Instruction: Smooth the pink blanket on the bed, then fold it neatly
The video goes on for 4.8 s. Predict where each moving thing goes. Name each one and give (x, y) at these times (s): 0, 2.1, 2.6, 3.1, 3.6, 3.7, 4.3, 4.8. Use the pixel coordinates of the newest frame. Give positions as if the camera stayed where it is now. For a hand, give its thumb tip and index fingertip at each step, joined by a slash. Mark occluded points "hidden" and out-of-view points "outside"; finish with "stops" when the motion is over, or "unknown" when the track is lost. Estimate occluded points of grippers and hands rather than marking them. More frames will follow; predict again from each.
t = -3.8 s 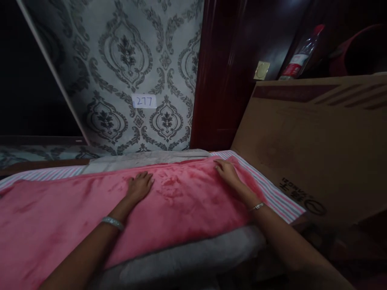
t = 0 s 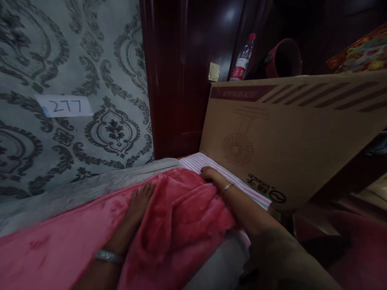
pink plush blanket: (138, 234) (139, 229) (134, 236) (139, 235) (142, 229) (142, 226) (141, 225) (143, 228)
left hand: (150, 198)/(154, 186) (152, 199)/(155, 186) (152, 197)/(155, 184) (160, 196)/(156, 184) (159, 198)/(156, 185) (159, 198)/(156, 185) (158, 196)/(154, 185) (158, 194)/(155, 184)
right hand: (198, 178)/(199, 174) (198, 160)/(197, 158) (204, 204)/(198, 196) (244, 181)/(246, 178) (208, 163)/(208, 167) (209, 162)/(208, 166) (209, 165)/(205, 160) (260, 189)/(259, 188)

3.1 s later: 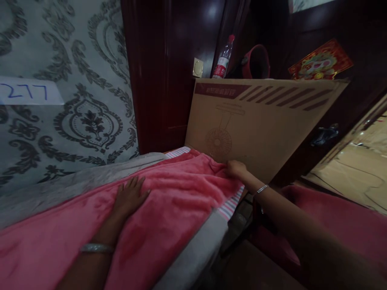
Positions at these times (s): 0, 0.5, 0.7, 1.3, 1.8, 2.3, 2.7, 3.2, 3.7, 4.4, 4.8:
pink plush blanket: (126, 230) (127, 228) (126, 227) (125, 227) (128, 225) (130, 225) (131, 223) (128, 226) (125, 230) (129, 223) (129, 223)
right hand: (224, 170)/(226, 168) (193, 156)/(193, 161) (194, 156)/(193, 159) (194, 159)/(190, 154) (236, 176)/(236, 175) (237, 172)/(235, 169) (213, 157)/(210, 156) unknown

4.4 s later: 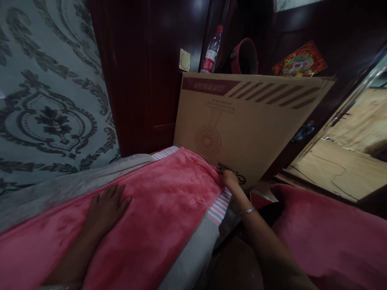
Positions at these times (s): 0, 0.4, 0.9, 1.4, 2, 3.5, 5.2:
pink plush blanket: (112, 235) (113, 235) (114, 233) (114, 234) (96, 254) stops
left hand: (127, 199)/(122, 187) (127, 198)/(123, 187) (126, 198)/(123, 187) (127, 199)/(122, 187) (126, 200)/(121, 187) outside/(7, 277) unknown
right hand: (220, 174)/(220, 175) (218, 178)/(217, 179) (216, 178)/(211, 178) (227, 166)/(226, 167) (173, 182)/(172, 173) (112, 226)/(111, 208) (118, 224)/(116, 208)

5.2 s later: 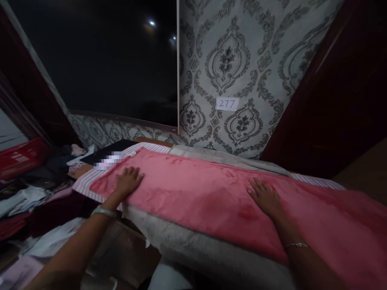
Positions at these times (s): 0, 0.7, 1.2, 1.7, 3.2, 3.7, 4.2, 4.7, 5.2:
pink plush blanket: (215, 197) (215, 197) (215, 197) (215, 197) (215, 197) (215, 197) (215, 196) (240, 199) (239, 198)
left hand: (142, 175)/(141, 171) (168, 185)/(163, 176) (173, 196)/(173, 183) (141, 187)/(137, 177) unknown
right hand: (250, 190)/(250, 181) (225, 208)/(225, 192) (271, 225)/(271, 210) (270, 225)/(270, 211) (385, 254)/(386, 247) (252, 217)/(248, 204) (253, 211)/(250, 200) (261, 197)/(253, 199) (242, 161)/(243, 147)

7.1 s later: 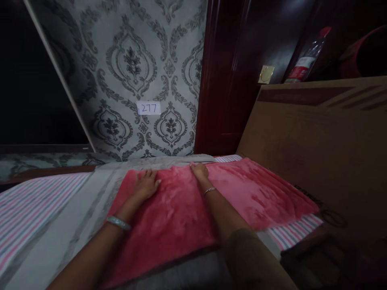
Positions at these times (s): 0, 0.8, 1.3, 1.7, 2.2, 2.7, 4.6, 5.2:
pink plush blanket: hidden (200, 206) (200, 206) (200, 206) (200, 206) (200, 206) (192, 207) (171, 210)
left hand: (158, 181)/(156, 173) (150, 179)/(142, 171) (147, 206)/(147, 193) (118, 221)/(107, 208) (119, 225)/(107, 212) (166, 215)/(164, 196) (157, 204)/(160, 194) (151, 204)/(145, 184)

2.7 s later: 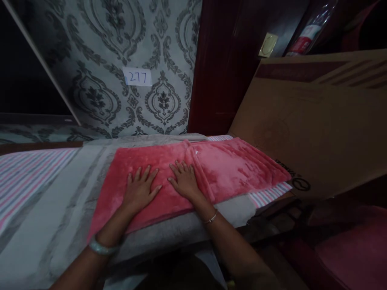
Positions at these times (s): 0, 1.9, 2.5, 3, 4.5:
pink plush blanket: (190, 176) (184, 175) (164, 177) (165, 180) (162, 181)
left hand: (160, 183)/(157, 168) (150, 173)/(153, 166) (145, 172)/(137, 157) (155, 153)/(153, 135) (144, 144)/(139, 135)
right hand: (168, 177)/(170, 164) (255, 134)/(257, 138) (163, 209)/(156, 195) (172, 189)/(164, 177) (196, 201)/(195, 200)

